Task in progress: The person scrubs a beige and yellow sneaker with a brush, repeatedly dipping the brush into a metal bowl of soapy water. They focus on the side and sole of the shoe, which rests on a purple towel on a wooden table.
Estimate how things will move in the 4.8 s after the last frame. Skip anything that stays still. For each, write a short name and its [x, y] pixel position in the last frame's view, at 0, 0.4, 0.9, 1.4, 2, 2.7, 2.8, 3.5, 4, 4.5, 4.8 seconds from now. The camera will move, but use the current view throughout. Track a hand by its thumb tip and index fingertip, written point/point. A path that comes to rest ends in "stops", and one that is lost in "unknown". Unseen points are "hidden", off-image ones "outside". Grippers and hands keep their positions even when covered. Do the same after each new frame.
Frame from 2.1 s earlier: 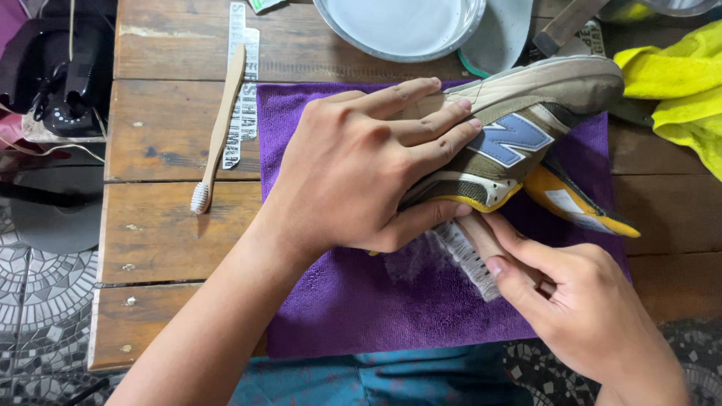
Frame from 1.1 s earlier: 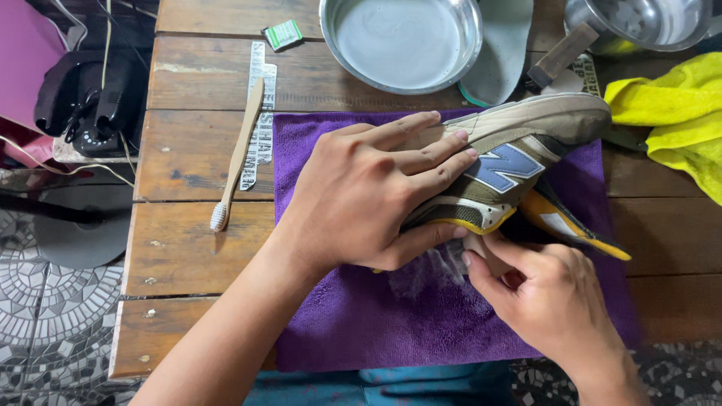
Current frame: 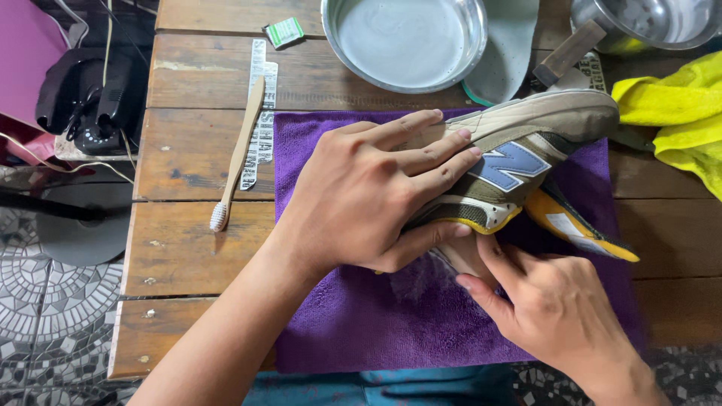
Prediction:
wooden scrub brush: [468, 256] [501, 285] outside [423, 15] [418, 30] [415, 39] [422, 36] [447, 31] [490, 44] [575, 16] [703, 135]
left hand: [465, 226]/[481, 149] [468, 227]/[480, 151] [464, 233]/[482, 151] [469, 224]/[481, 151] [466, 227]/[480, 151] [468, 226]/[480, 153] [468, 228]/[480, 153] [465, 233]/[479, 155] [465, 240]/[478, 158] [428, 242]/[478, 161] [451, 230]/[476, 156]
right hand: [463, 281]/[476, 231] [527, 322]/[522, 263] [676, 11]/[603, 35] [437, 15]/[441, 1] [429, 39]/[438, 22] [425, 48]/[440, 32] [428, 47]/[443, 31] [458, 42]/[468, 18] [501, 60]/[511, 34] [608, 23]/[604, 14] outside/[668, 146]

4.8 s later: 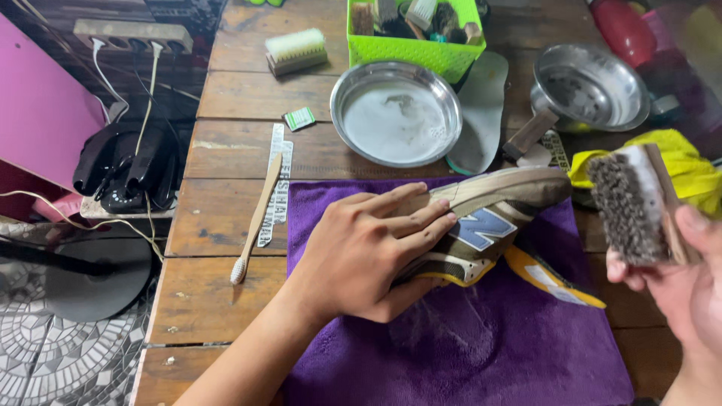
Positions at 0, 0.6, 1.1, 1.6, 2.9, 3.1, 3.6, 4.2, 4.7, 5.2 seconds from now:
wooden scrub brush: [640, 205] [461, 305] [440, 307] [451, 298] [432, 291] [437, 294] [425, 309] [450, 293] [454, 299] [432, 304]
right hand: [675, 217]/[617, 213] [463, 303]/[481, 265] [431, 305]/[439, 300] [432, 297]/[446, 290] [425, 302]/[431, 303] [421, 299]/[424, 296] [418, 314]/[422, 284] [438, 291]/[455, 291] [448, 312]/[448, 292] [431, 300]/[440, 305]

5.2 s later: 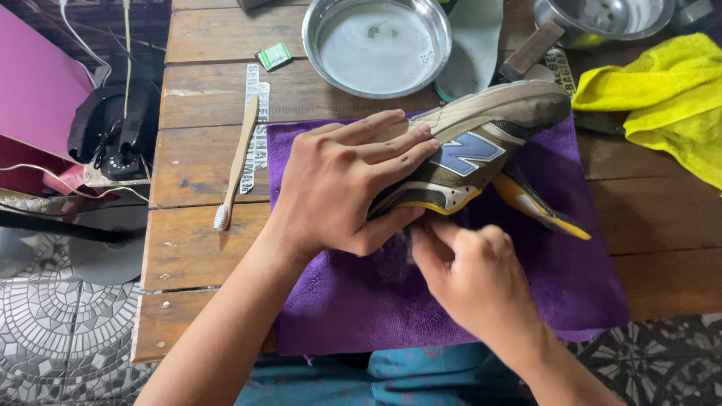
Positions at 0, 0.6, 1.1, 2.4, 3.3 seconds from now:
wooden scrub brush: [422, 239] [400, 243] [388, 262] [450, 217] [438, 218]
right hand: [419, 234]/[430, 240] [382, 241]/[393, 245] [385, 262]/[388, 257] [434, 219]/[452, 225] [433, 227]/[439, 216]

